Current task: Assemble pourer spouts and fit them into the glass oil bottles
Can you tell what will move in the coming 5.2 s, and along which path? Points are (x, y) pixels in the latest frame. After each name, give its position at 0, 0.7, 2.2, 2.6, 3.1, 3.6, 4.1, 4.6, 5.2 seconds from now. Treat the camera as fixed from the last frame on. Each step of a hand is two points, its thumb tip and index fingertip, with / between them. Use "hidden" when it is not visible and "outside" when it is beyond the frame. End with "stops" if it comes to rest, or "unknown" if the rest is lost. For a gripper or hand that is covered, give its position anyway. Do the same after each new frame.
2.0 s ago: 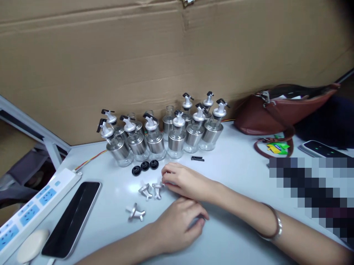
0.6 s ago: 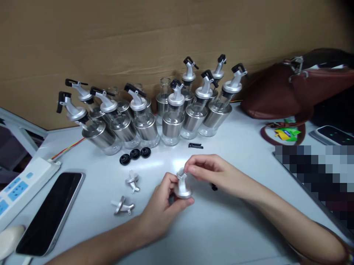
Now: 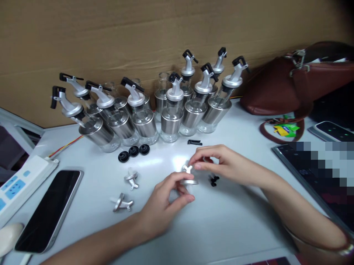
silver pourer spout: (188, 177) (185, 178) (180, 183) (179, 184) (181, 185) (181, 184) (191, 170) (190, 169) (193, 148)
small black spout cap: (216, 178) (213, 167) (188, 170) (190, 171) (190, 172) (191, 173) hidden hidden hidden
black ribbed stopper: (144, 149) (144, 149) (144, 149) (144, 149) (144, 149) (144, 149) (144, 149) (144, 149) (181, 173)
left hand: (191, 196)/(192, 181) (188, 195)/(191, 181) (181, 191)/(187, 191) (187, 197)/(189, 192) (187, 193)/(187, 191) (186, 193)/(186, 191) (164, 167)/(168, 158) (137, 148)/(137, 153) (166, 173)/(167, 178)
right hand: (192, 166)/(190, 171) (211, 169)/(212, 171) (188, 167)/(184, 167) (190, 172)/(174, 168) (189, 171)/(178, 174) (189, 171)/(180, 175) (192, 156)/(194, 161) (193, 156)/(193, 161) (199, 147)/(199, 146)

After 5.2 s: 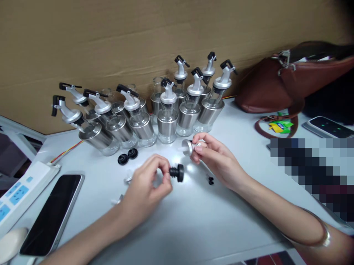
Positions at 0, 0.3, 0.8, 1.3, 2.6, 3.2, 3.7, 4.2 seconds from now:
silver pourer spout: (189, 148) (192, 153) (184, 170) (181, 170) (178, 164) (178, 169) (179, 177) (178, 179)
black ribbed stopper: (178, 173) (177, 175) (173, 173) (173, 173) (173, 168) (176, 175) (178, 182) (177, 184)
left hand: (163, 173)/(164, 178) (176, 174)/(170, 182) (172, 170)/(168, 178) (175, 174)/(168, 180) (170, 170)/(165, 175) (177, 179)/(169, 171) (182, 191)/(173, 173) (180, 192)/(173, 172)
right hand: (194, 147)/(194, 146) (194, 156)/(199, 152) (192, 168)/(192, 168) (189, 171)/(193, 177) (183, 162)/(172, 162) (183, 185)/(170, 172) (186, 192)/(173, 180) (184, 194)/(174, 181)

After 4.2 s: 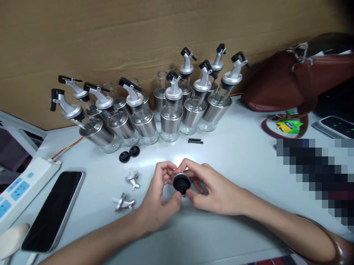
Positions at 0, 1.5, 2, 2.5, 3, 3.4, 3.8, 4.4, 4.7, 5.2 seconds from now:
silver pourer spout: (182, 178) (181, 185) (180, 165) (176, 169) (176, 170) (175, 168) (178, 172) (181, 174) (182, 175) (182, 176)
small black spout cap: hidden hidden (173, 155) (169, 158) (168, 158) (169, 156) (174, 158) (179, 159) (179, 162) (180, 162)
black ribbed stopper: (182, 184) (181, 190) (182, 177) (178, 178) (177, 179) (176, 177) (177, 181) (179, 182) (181, 185) (181, 187)
black spout lever: (195, 142) (195, 142) (195, 142) (195, 142) (196, 142) (191, 153) (188, 152) (184, 160) (187, 163) (187, 164)
left hand: (185, 192)/(177, 171) (177, 200)/(171, 186) (176, 177)/(171, 168) (183, 183)/(182, 168) (182, 182)/(182, 172) (181, 180)/(182, 171) (182, 183)/(185, 177) (183, 184)/(185, 170) (186, 189)/(179, 158) (187, 190)/(181, 158)
right hand: (189, 194)/(178, 180) (191, 199)/(180, 194) (180, 181)/(175, 176) (182, 171)/(185, 174) (200, 146)/(199, 145) (199, 150)/(195, 154) (195, 153)/(193, 158) (185, 162)/(190, 168) (185, 163)/(192, 172) (185, 159)/(194, 175)

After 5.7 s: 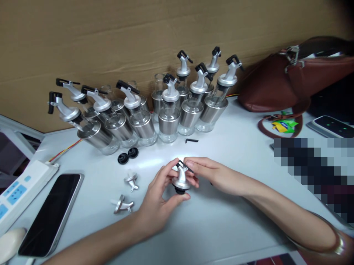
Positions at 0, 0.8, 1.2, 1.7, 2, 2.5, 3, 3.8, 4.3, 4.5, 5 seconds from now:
silver pourer spout: (181, 180) (182, 180) (187, 187) (187, 187) (198, 190) (199, 192) (200, 186) (201, 188) (197, 187) stops
black spout lever: (185, 166) (187, 166) (184, 173) (183, 176) (186, 179) (189, 184) (186, 184) (188, 187) (190, 190) (191, 191) (186, 193)
left hand: (188, 194)/(181, 160) (191, 195)/(180, 159) (192, 197)/(181, 169) (191, 195)/(179, 170) (178, 181)/(185, 174) (182, 182)/(187, 182) (179, 183)/(179, 184) (187, 192)/(180, 190) (190, 196)/(185, 197) (190, 194)/(185, 196) (191, 194)/(187, 197)
right hand: (183, 162)/(192, 180) (185, 163)/(177, 181) (179, 169)/(180, 190) (179, 172)/(184, 191) (180, 177)/(194, 192) (177, 168)/(192, 196) (184, 158)/(192, 195) (183, 162)/(196, 189) (185, 163)/(195, 189) (181, 170)/(197, 192) (187, 194)/(197, 196)

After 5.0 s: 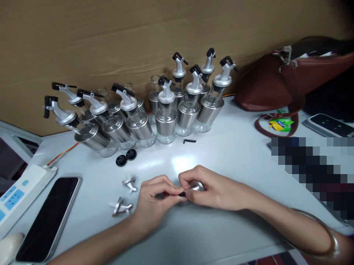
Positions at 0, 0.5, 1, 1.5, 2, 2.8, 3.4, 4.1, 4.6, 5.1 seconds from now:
silver pourer spout: (196, 187) (195, 190) (195, 193) (193, 188) (193, 190) (186, 173) (253, 117) hidden hidden hidden
black ribbed stopper: hidden hidden hidden hidden hidden hidden (237, 133) (144, 71) hidden hidden
black spout lever: (183, 194) (180, 187) (176, 181) (186, 192) (182, 190) (182, 159) (274, 87) hidden hidden (174, 99)
glass oil bottle with steel sleeve: (154, 100) (154, 100) (154, 100) (154, 100) (154, 100) (154, 100) (154, 100) (152, 103) hidden (173, 180)
left hand: (188, 195)/(184, 198) (183, 189)/(181, 189) (176, 183)/(178, 180) (178, 184)/(178, 203) (179, 187)/(175, 216) (181, 187)/(180, 201) (186, 202)/(187, 209) (189, 204)/(190, 212) (190, 198)/(183, 177) (189, 220)/(176, 173)
right hand: (185, 195)/(194, 197) (178, 185)/(192, 194) (175, 180)/(186, 190) (180, 195)/(191, 192) (177, 194)/(174, 196) (185, 181)/(179, 175) (221, 140)/(234, 107) (154, 88)/(140, 76) unknown

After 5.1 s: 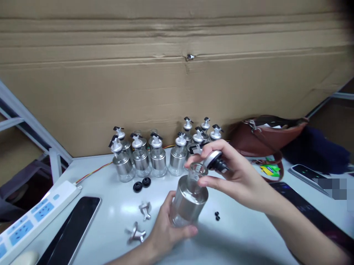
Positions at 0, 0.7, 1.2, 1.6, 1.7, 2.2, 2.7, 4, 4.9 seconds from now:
silver pourer spout: (210, 157) (184, 155) (176, 163) (179, 169) (179, 170) (182, 172) (207, 192) (191, 176) (202, 175)
small black spout cap: hidden hidden hidden hidden hidden (178, 160) hidden (187, 162) (199, 164)
black ribbed stopper: (219, 165) (184, 162) (176, 169) (179, 176) (179, 178) (183, 181) (205, 205) (189, 186) (200, 184)
black spout lever: (195, 149) (185, 147) (178, 154) (180, 159) (182, 161) (183, 180) (184, 198) hidden (209, 157)
glass oil bottle with steel sleeve: (189, 199) (187, 216) (186, 218) (187, 224) (187, 226) (188, 225) (201, 236) (187, 220) (193, 225)
left hand: (202, 232)/(189, 199) (200, 236)/(195, 222) (201, 235)/(193, 220) (202, 241)/(195, 222) (203, 243)/(195, 225) (205, 244)/(196, 220) outside/(200, 236) (203, 238)/(189, 208) (204, 238)/(186, 199)
right hand: (195, 183)/(202, 163) (178, 177)/(178, 154) (172, 181)/(171, 163) (181, 183)/(176, 172) (181, 181)/(177, 173) (183, 183)/(189, 174) (190, 168)/(187, 170) (193, 194)/(193, 200) (210, 162)/(207, 158)

